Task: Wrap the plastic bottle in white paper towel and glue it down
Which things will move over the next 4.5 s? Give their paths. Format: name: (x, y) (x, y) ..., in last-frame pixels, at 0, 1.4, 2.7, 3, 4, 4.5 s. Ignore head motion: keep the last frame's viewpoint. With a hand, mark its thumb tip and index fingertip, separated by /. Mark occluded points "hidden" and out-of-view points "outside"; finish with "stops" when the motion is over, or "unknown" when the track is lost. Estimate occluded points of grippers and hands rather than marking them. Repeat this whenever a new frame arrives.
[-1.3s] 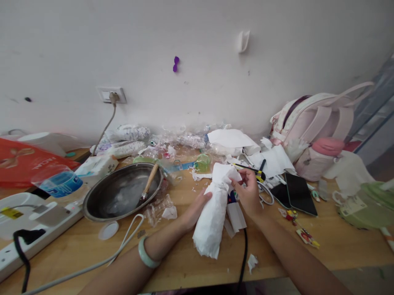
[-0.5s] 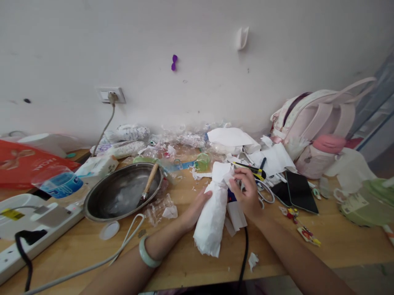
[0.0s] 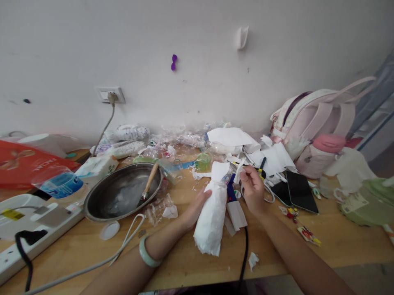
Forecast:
right hand: (241, 173)/(239, 174) (226, 178)/(237, 168) (233, 175)/(238, 179) (237, 172)/(242, 170) (236, 174)/(232, 168) (234, 173)/(231, 167)

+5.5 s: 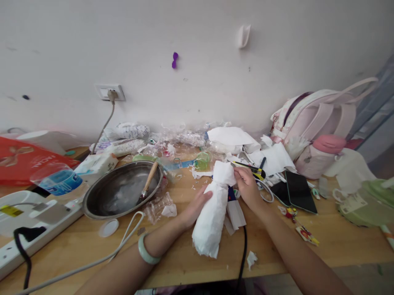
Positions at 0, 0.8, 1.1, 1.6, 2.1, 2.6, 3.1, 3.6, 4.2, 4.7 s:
plastic bottle wrapped in white paper towel: (213, 211) (216, 215) (215, 213) (214, 212) (215, 215) (217, 217) stops
left hand: (214, 190)/(218, 187) (215, 195)/(221, 190) (214, 193)/(220, 190) (215, 191)/(220, 188) (215, 193)/(221, 191) (221, 198)/(224, 194) (222, 198)/(224, 193) (222, 199)/(225, 194) (224, 201)/(225, 194) (224, 202)/(225, 194)
right hand: (235, 172)/(229, 171) (236, 178)/(232, 180) (241, 173)/(237, 170) (234, 171)/(230, 168) (235, 171)/(233, 176) (236, 175)/(228, 165) (236, 171)/(238, 180) (238, 169)/(240, 182) (232, 173)/(228, 173) (233, 170)/(234, 179)

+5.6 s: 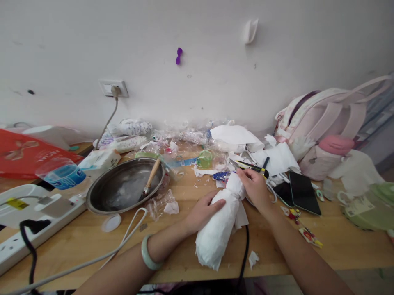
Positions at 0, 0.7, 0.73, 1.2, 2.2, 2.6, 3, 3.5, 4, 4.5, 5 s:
left hand: (227, 200)/(228, 195) (227, 201)/(228, 196) (227, 201)/(228, 197) (226, 201)/(228, 196) (211, 196)/(220, 186) (209, 190)/(223, 191) (215, 190)/(225, 195) (216, 190)/(225, 193) (214, 191)/(224, 196) (215, 194)/(223, 196) (212, 188)/(222, 189)
right hand: (238, 169)/(240, 180) (239, 169)/(242, 182) (238, 169)/(241, 182) (244, 167)/(243, 179) (223, 185)/(216, 186) (220, 187)/(213, 186) (219, 188)/(210, 186) (216, 190)/(208, 185) (218, 189)/(209, 187) (223, 191)/(209, 185) (220, 189)/(220, 172)

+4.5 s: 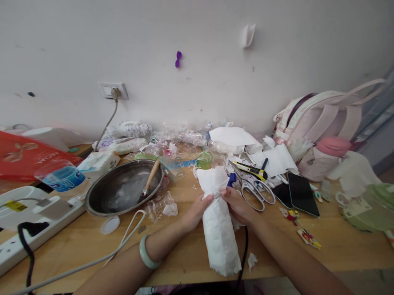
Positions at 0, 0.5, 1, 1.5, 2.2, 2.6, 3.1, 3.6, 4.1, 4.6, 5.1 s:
plastic bottle wrapped in white paper towel: (219, 223) (216, 218) (217, 217) (212, 209) (215, 217) (215, 217) (215, 217) (216, 217) stops
left hand: (213, 195)/(221, 197) (211, 189)/(221, 191) (210, 188)/(220, 187) (202, 179)/(213, 182) (209, 186)/(219, 188) (210, 187)/(219, 185) (211, 187)/(220, 186) (210, 187)/(220, 191) (213, 191)/(219, 191) (215, 196)/(217, 190) (216, 196)/(218, 187)
right hand: (221, 192)/(208, 186) (218, 191)/(219, 174) (222, 195)/(216, 194) (229, 193)/(228, 201) (229, 189)/(223, 190) (221, 197)/(216, 199) (219, 200)/(214, 201) (233, 200)/(227, 200) (235, 190)/(230, 198) (223, 195)/(218, 193) (222, 198)/(213, 193)

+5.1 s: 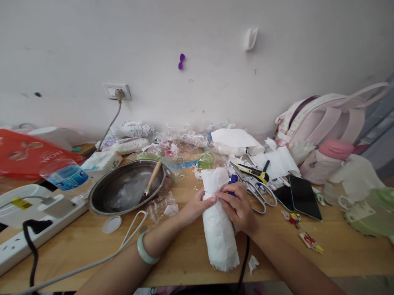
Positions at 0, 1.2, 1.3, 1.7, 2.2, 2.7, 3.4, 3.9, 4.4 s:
left hand: (217, 198)/(219, 189) (215, 197)/(217, 186) (215, 199)/(218, 186) (210, 189)/(219, 186) (204, 179)/(216, 179) (201, 179)/(201, 174) (192, 173)/(191, 178) (191, 174)/(195, 177) (202, 183)/(197, 175)
right hand: (223, 199)/(214, 195) (218, 195)/(213, 195) (218, 195)/(213, 195) (221, 195)/(210, 190) (222, 194)/(220, 183) (212, 204)/(212, 183) (208, 220)/(207, 181) (206, 219)/(206, 182) (207, 217)/(206, 185)

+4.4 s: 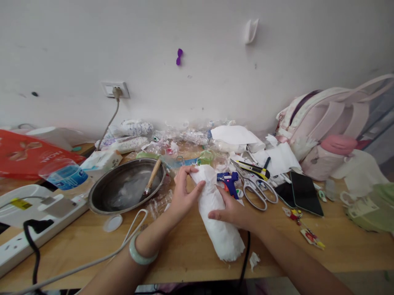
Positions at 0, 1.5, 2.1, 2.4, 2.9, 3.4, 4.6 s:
plastic bottle wrapped in white paper towel: (217, 215) (212, 214) (211, 210) (213, 206) (214, 203) (213, 199) (187, 188)
left hand: (202, 181)/(197, 173) (205, 180)/(196, 170) (205, 179)/(193, 169) (203, 181)/(196, 174) (203, 180)/(202, 178) (203, 185)/(204, 183) (223, 221)/(228, 218)

